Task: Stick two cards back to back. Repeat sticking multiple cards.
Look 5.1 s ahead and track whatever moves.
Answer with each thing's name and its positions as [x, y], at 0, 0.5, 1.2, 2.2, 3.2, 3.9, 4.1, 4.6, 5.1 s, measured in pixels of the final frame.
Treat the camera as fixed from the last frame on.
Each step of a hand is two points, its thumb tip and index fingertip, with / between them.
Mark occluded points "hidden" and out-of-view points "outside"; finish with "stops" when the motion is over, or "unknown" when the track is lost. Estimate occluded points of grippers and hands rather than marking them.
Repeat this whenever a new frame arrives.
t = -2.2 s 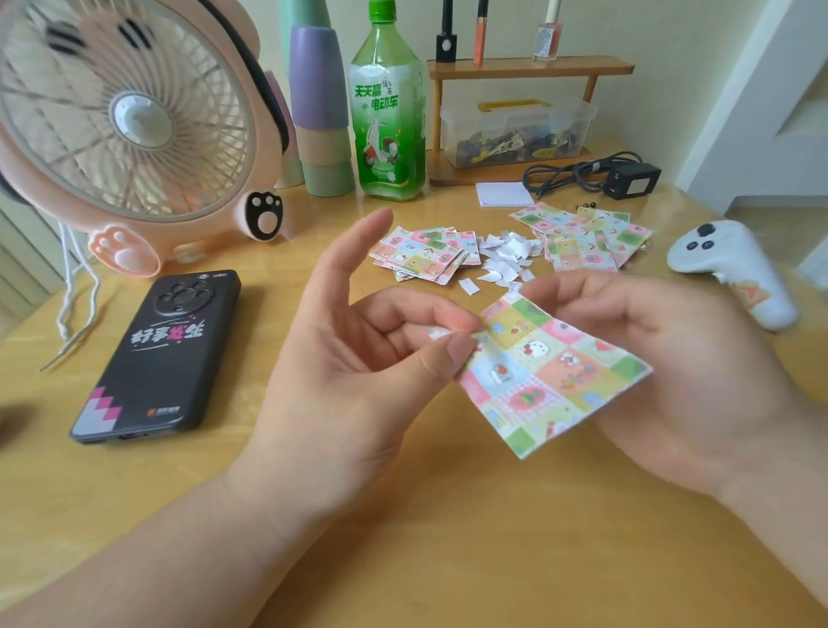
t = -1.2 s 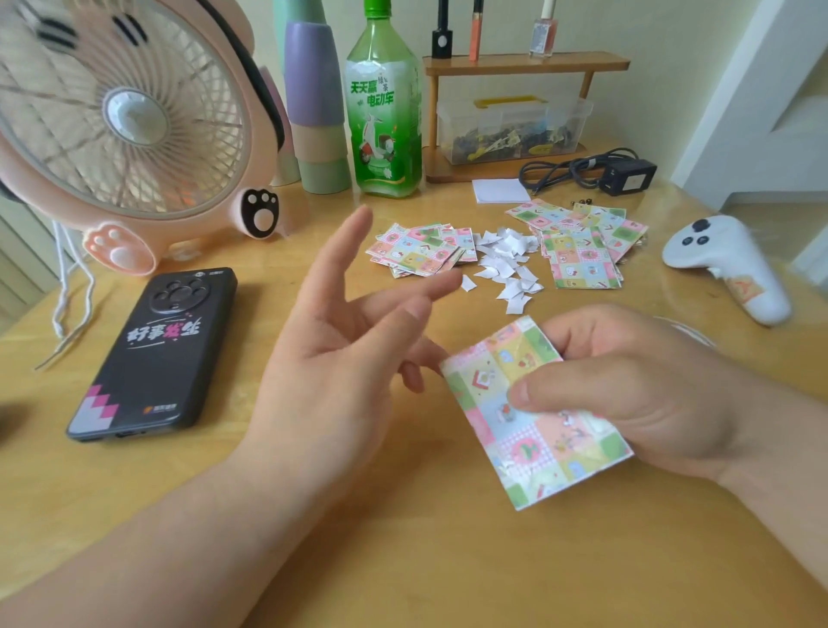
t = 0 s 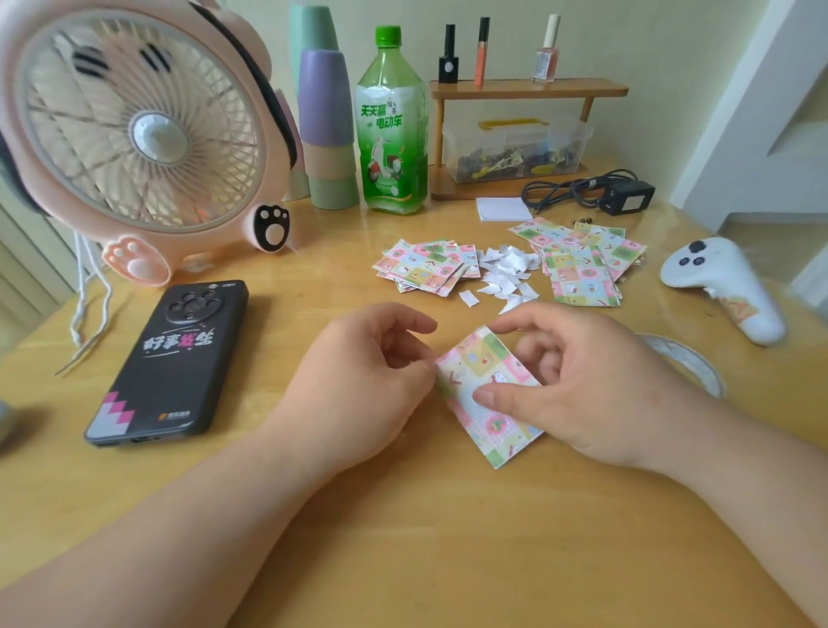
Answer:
pastel patchwork card with white back: [492, 395] [486, 412] stops
pastel patchwork card with white back: hidden hidden hidden [428, 292] [445, 312] [445, 383] [452, 395] [371, 317] [385, 335]
pastel patchwork card with white back: [423, 265] [423, 265] [409, 267] [426, 282] [453, 303] [489, 372] [493, 386] [533, 279] [455, 270]
left hand: [418, 360]/[435, 329] [395, 295]/[357, 302] [371, 276]/[374, 301] [405, 296]/[394, 316] [452, 328]/[454, 294] [466, 371]/[479, 346] [459, 348]/[488, 349] [364, 276]/[363, 287] [377, 292]/[343, 261]
right hand: [476, 395]/[486, 339] [450, 268]/[460, 263] [427, 270]/[444, 246] [465, 283]/[480, 313] [463, 303]/[479, 335] [467, 323]/[469, 340] [459, 320]/[472, 330] [551, 222]/[557, 244] [484, 260]/[475, 251]

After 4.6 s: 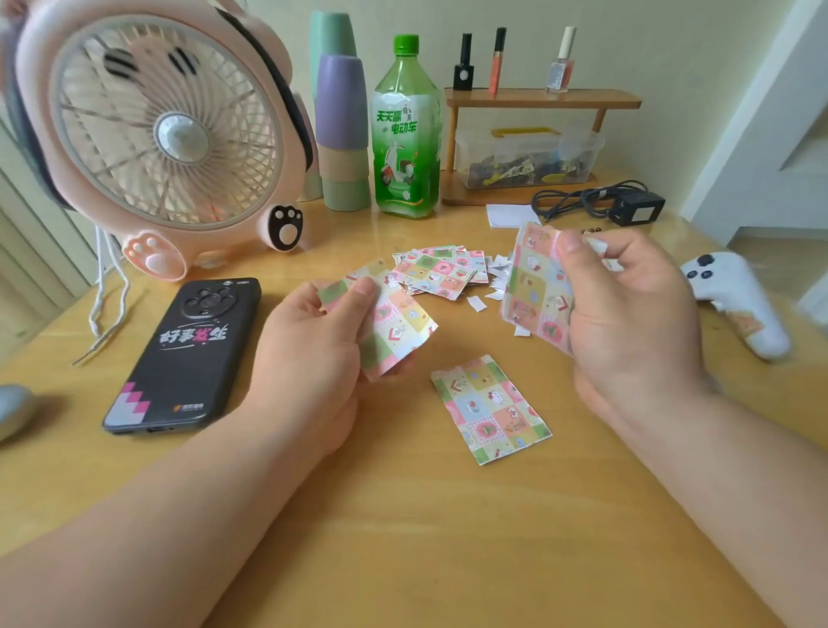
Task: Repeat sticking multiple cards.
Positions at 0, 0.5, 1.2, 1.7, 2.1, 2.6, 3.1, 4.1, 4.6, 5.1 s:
pastel patchwork card with white back: [490, 409] [490, 409] [490, 409] [490, 409] [490, 409] [490, 409] [493, 407] [471, 382] [465, 336] [461, 409]
pastel patchwork card with white back: [380, 319] [394, 336] [499, 314] [490, 356] [518, 354] [532, 397] [575, 292] [532, 347] [517, 400] [517, 394]
pastel patchwork card with white back: [541, 287] [465, 275] [449, 279] stops
left hand: [375, 279]/[374, 290] [387, 294]/[355, 263] [450, 337]/[438, 328] [443, 343]/[440, 343] [446, 341]/[460, 323] [459, 368]/[471, 376] [505, 407]/[469, 356] [461, 357]/[437, 329] [472, 367]/[452, 332] [470, 370]/[454, 372]
right hand: [561, 232]/[566, 253] [493, 266]/[484, 258] [509, 314]/[523, 327] [568, 365]/[536, 350] [518, 360]/[505, 308] [516, 374]/[487, 366] [559, 288]/[554, 266] [530, 340]/[539, 269] [501, 369]/[502, 311] [516, 347]/[514, 306]

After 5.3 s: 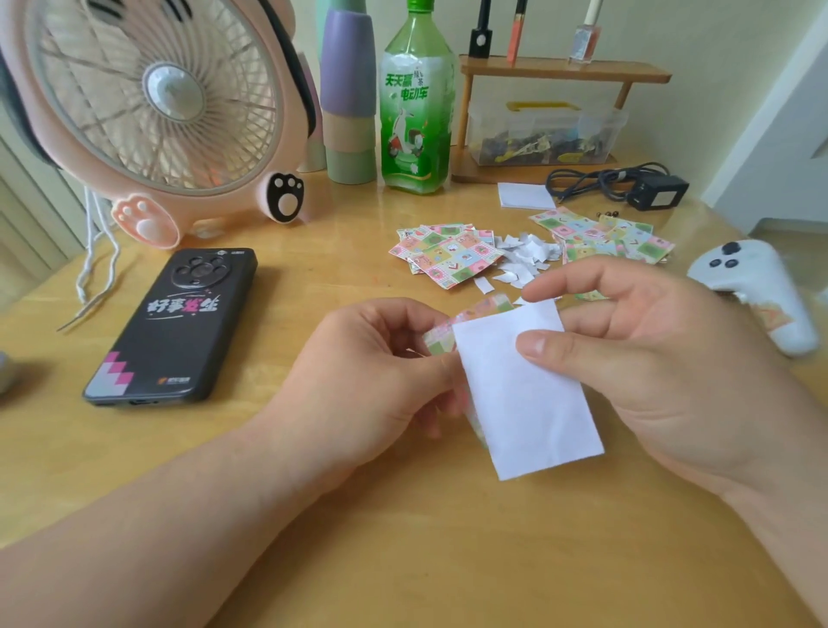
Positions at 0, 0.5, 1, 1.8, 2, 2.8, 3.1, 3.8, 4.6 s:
pastel patchwork card with white back: [453, 330] [467, 397] [488, 411] [493, 420] [500, 403] [500, 415] [504, 417] [510, 443] [498, 454]
pastel patchwork card with white back: [527, 388] [523, 384] [538, 379] [542, 386] [552, 376] [552, 386] [550, 385] [546, 391] [535, 390]
left hand: [485, 361]/[463, 356] [452, 351]/[457, 335] [465, 360]/[484, 312] [472, 363]/[490, 323] [472, 364]/[477, 326] [476, 354]/[487, 323] [479, 359]/[486, 326] [472, 362]/[486, 333] [473, 351]/[467, 346]
right hand: [529, 335]/[521, 287] [516, 337]/[530, 256] [540, 335]/[537, 265] [539, 337]/[530, 269] [560, 328]/[542, 267] [547, 335]/[536, 275] [547, 338]/[537, 278] [541, 342]/[534, 283] [530, 345]/[523, 288]

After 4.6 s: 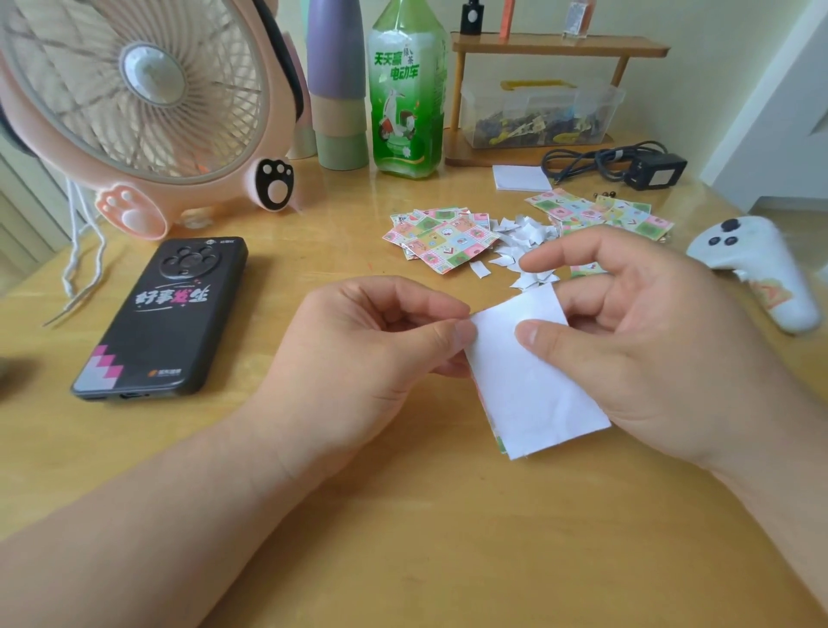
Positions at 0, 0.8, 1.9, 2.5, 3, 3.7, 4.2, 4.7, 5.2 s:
pastel patchwork card with white back: [497, 436] [520, 257] hidden hidden hidden hidden [501, 274] [465, 295] hidden
pastel patchwork card with white back: [533, 372] [534, 331] [544, 354] [516, 374] [495, 382] [487, 317] [511, 343] [516, 347] [520, 354]
left hand: [469, 333]/[463, 329] [483, 305]/[475, 286] [496, 315]/[483, 293] [487, 305]/[493, 326] [503, 315]/[496, 332] [453, 308]/[440, 252] [502, 348]/[488, 369] [507, 348]/[499, 388] [501, 336]/[506, 387]
right hand: [527, 325]/[519, 268] [526, 286]/[560, 285] [540, 272]/[573, 229] [505, 303]/[530, 261] [491, 323]/[510, 270] [510, 302]/[533, 319] [511, 319]/[526, 316] [518, 301]/[526, 299] [514, 303]/[530, 302]

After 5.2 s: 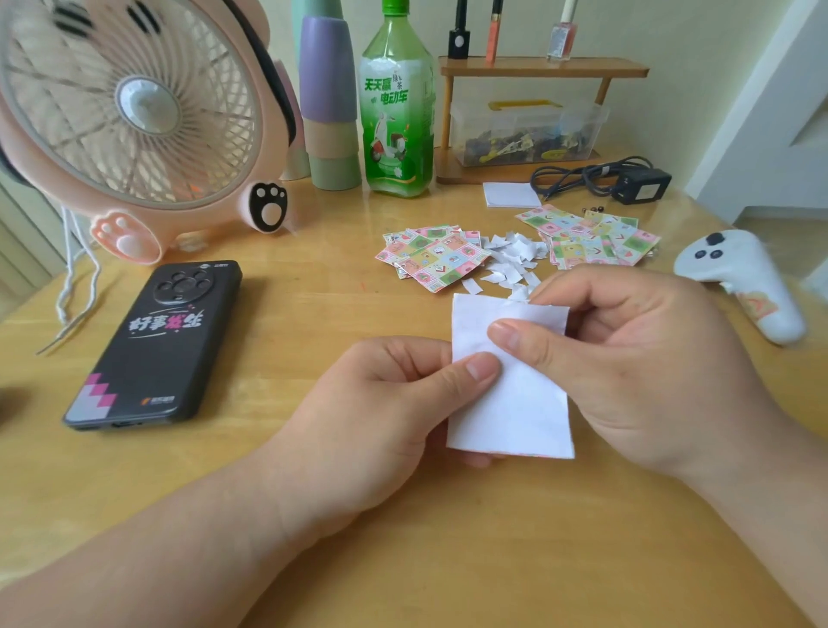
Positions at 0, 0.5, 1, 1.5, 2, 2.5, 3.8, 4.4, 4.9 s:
pastel patchwork card with white back: hidden hidden hidden hidden [534, 284] [540, 279] [548, 343] [530, 313] [431, 332]
pastel patchwork card with white back: [510, 375] [501, 376] [514, 370] [495, 355] [475, 331] [478, 332] [497, 398] [486, 366] [492, 382]
left hand: [490, 358]/[498, 407] [497, 334]/[491, 385] [520, 417]/[511, 365] [499, 372]/[494, 397] [479, 360]/[490, 373] [484, 365]/[493, 375] [529, 444]/[462, 477] [508, 412]/[476, 426] [527, 427]/[478, 451]
right hand: [502, 325]/[518, 324] [489, 340]/[513, 325] [529, 293]/[553, 253] [513, 303]/[525, 254] [538, 335]/[522, 265] [545, 339]/[515, 275] [475, 385]/[466, 357] [519, 331]/[502, 288] [529, 293]/[507, 299]

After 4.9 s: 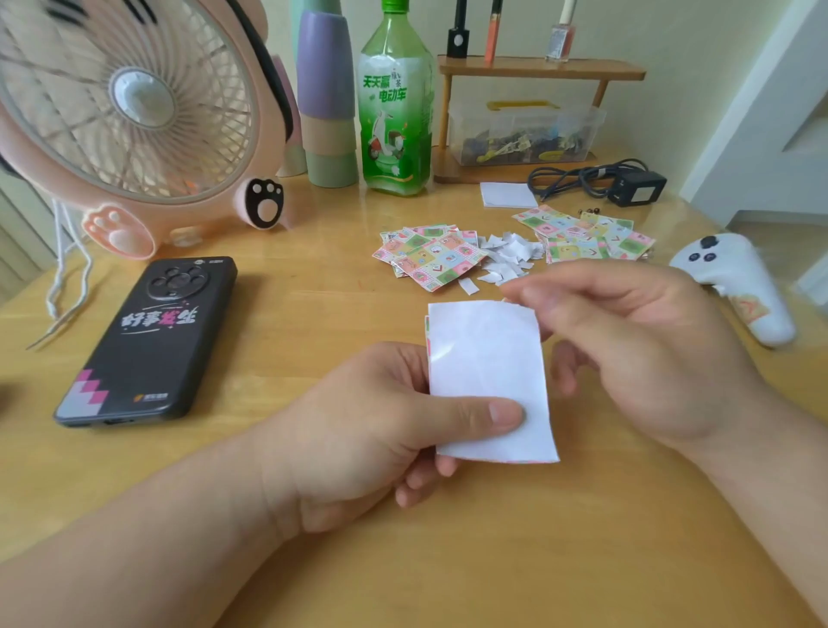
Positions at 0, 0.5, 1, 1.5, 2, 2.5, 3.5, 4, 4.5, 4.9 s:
pastel patchwork card with white back: [428, 331] [434, 333] [440, 334] [435, 348] [446, 378] hidden hidden hidden hidden [568, 400]
pastel patchwork card with white back: [489, 382] [492, 390] [503, 389] [501, 403] [517, 433] [502, 407] [452, 373] [524, 334] [486, 329] [513, 338]
left hand: [524, 427]/[475, 451] [523, 396]/[522, 431] [516, 378]/[537, 458] [510, 402]/[527, 466] [522, 444]/[518, 476] [472, 331]/[480, 419] [409, 277]/[455, 342] [509, 372]/[489, 442] [460, 323]/[469, 373] [501, 371]/[473, 446]
right hand: [527, 293]/[505, 299] [491, 359]/[499, 372] [495, 361]/[505, 368] [478, 373]/[503, 369] [477, 385]/[518, 319] [506, 301]/[511, 261] [448, 363]/[474, 417] [542, 272]/[570, 322] [501, 359]/[521, 390] [547, 279]/[559, 343]

